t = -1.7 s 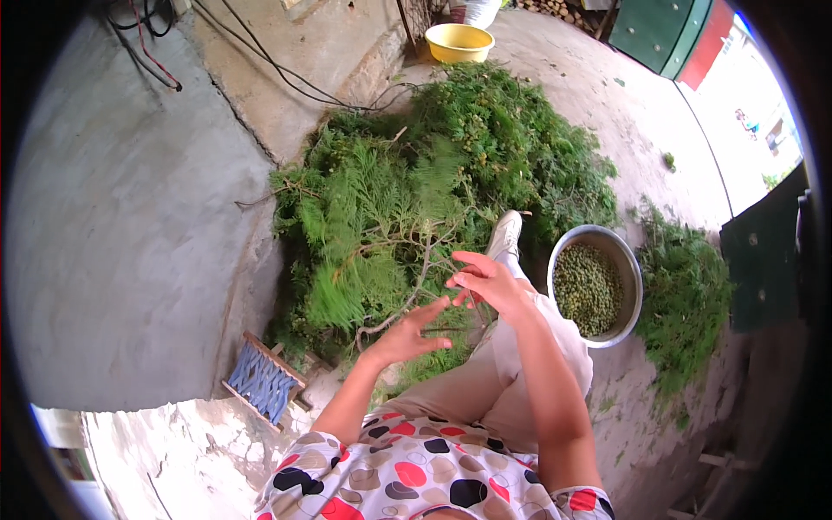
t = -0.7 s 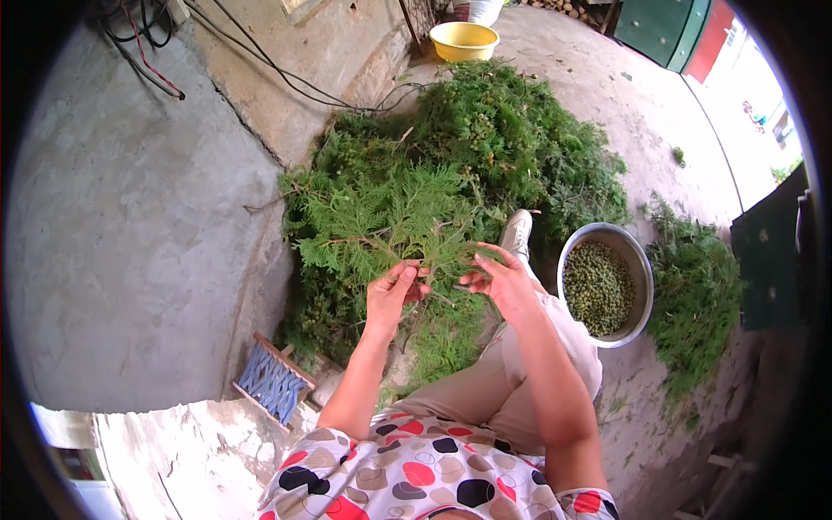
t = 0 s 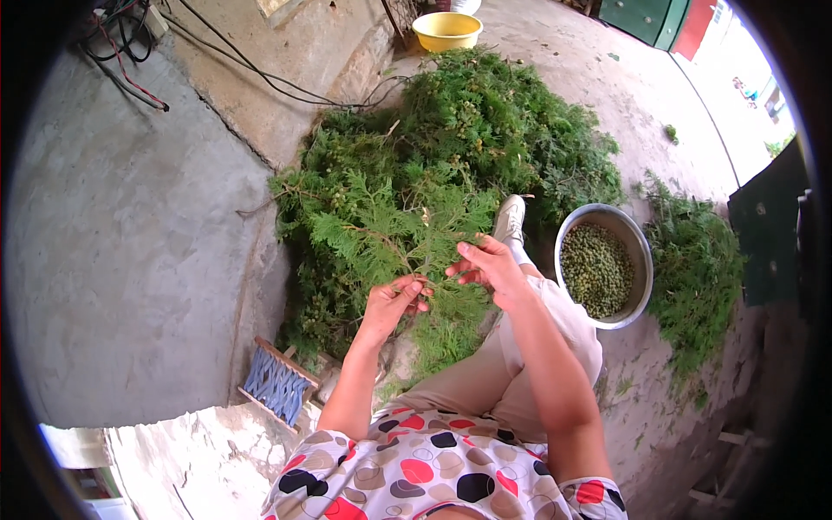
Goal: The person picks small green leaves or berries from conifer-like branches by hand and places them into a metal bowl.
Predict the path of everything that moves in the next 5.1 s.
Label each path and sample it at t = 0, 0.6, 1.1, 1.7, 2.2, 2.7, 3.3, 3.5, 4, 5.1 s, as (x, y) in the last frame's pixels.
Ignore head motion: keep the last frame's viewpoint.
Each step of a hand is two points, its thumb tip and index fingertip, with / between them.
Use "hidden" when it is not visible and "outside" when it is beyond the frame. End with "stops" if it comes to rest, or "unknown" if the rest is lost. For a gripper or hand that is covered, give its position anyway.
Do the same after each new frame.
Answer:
leafy green conifer sprig: (397, 234) (384, 226) (379, 226) (389, 216) (767, 198) hidden hidden hidden hidden hidden
left hand: (418, 283)/(425, 280) (404, 274)/(411, 272) (402, 272)/(408, 271) (417, 257)/(418, 248) (382, 278)/(386, 272) (423, 268)/(417, 259) (454, 223)/(455, 204) (436, 218)/(437, 199) (435, 221)/(432, 205) (426, 223)/(420, 212)
right hand: (462, 244)/(458, 242) (449, 273)/(447, 257) (455, 273)/(450, 263) (427, 289)/(430, 298) (662, 228)/(663, 217) (587, 208)/(581, 192) (512, 221)/(509, 199) (392, 249)/(392, 228) (374, 262)/(380, 247) (544, 224)/(547, 230)

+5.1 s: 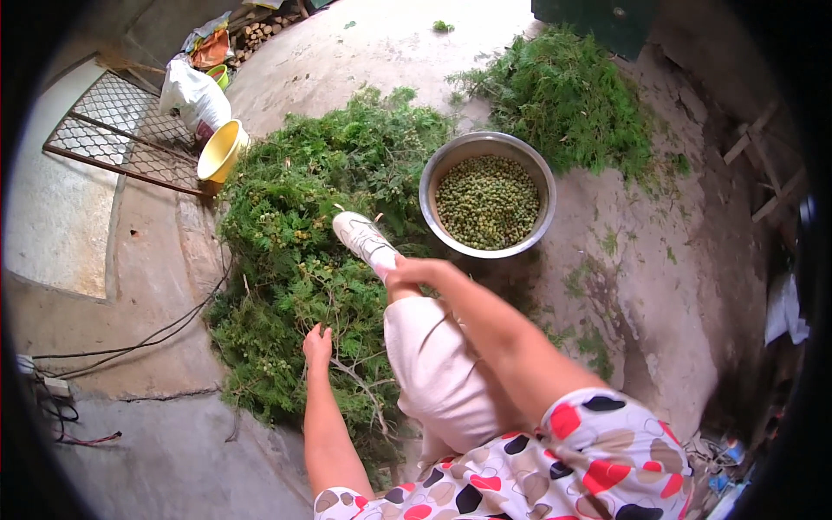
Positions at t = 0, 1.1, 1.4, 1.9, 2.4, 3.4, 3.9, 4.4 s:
large forked conifer branch: (334, 361) (316, 384) (309, 403) (298, 412) (308, 394) (211, 376) (346, 382) (354, 382)
left hand: (327, 330)/(317, 325) (302, 374)/(304, 376) (302, 394)/(302, 394) (298, 396)/(291, 389) (388, 431)/(368, 428) (259, 446)/(255, 439) (344, 440)/(343, 435) (346, 354)/(342, 335)
right hand: (390, 245)/(405, 237) (334, 319)/(335, 312) (323, 368)/(319, 346) (278, 346)/(277, 334) (290, 317)/(288, 312) (271, 273)/(271, 259) (398, 326)/(398, 323) (409, 340)/(407, 337)

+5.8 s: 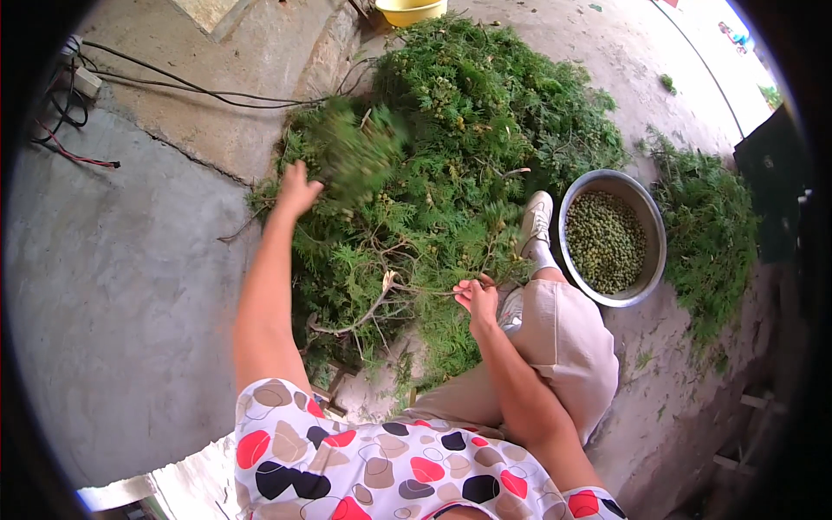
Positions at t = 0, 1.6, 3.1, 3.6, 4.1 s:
large forked conifer branch: (387, 282) (367, 264) stops
slender conifer branch with berries: (348, 153) (342, 204) stops
left hand: (314, 180)/(301, 159) (430, 226)/(437, 219) (434, 282)/(441, 275) (430, 270)/(435, 271) (423, 280)/(427, 273)
right hand: (472, 280)/(475, 273) (462, 266)/(462, 256) (456, 270)/(453, 260) (453, 253)/(451, 246) (627, 195)/(628, 176)

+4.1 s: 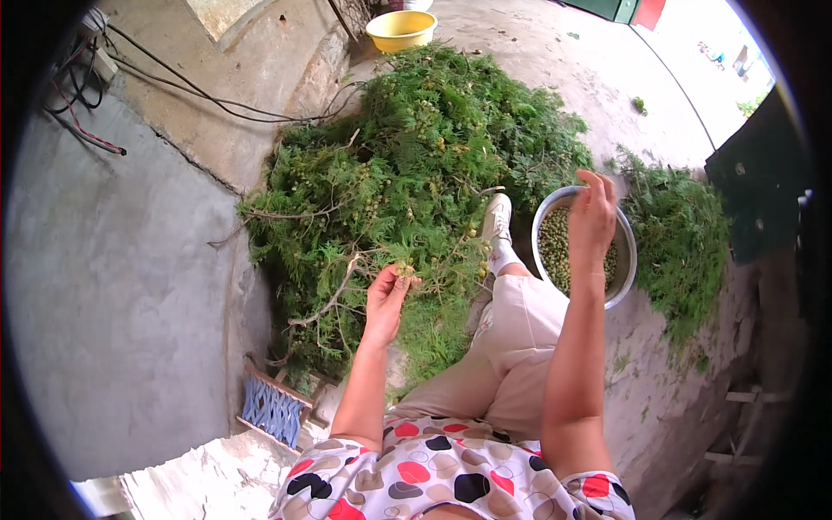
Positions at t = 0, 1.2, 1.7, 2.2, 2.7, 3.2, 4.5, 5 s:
small conifer sprig with berry clusters: hidden hidden hidden hidden hidden hidden (458, 231) (428, 227)
left hand: (405, 276)/(409, 271) (412, 275)/(414, 270) (423, 278)/(425, 273) (420, 272)/(421, 271) (417, 274)/(417, 271) (425, 276)/(424, 271) (358, 274)/(361, 275) (417, 275)/(423, 276)
right hand: (585, 191)/(584, 175) (546, 192)/(546, 176) (445, 270)/(425, 257) (435, 264)/(431, 257) (586, 194)/(589, 174) (428, 273)/(426, 263) (464, 224)/(465, 234) (448, 243)/(444, 240)

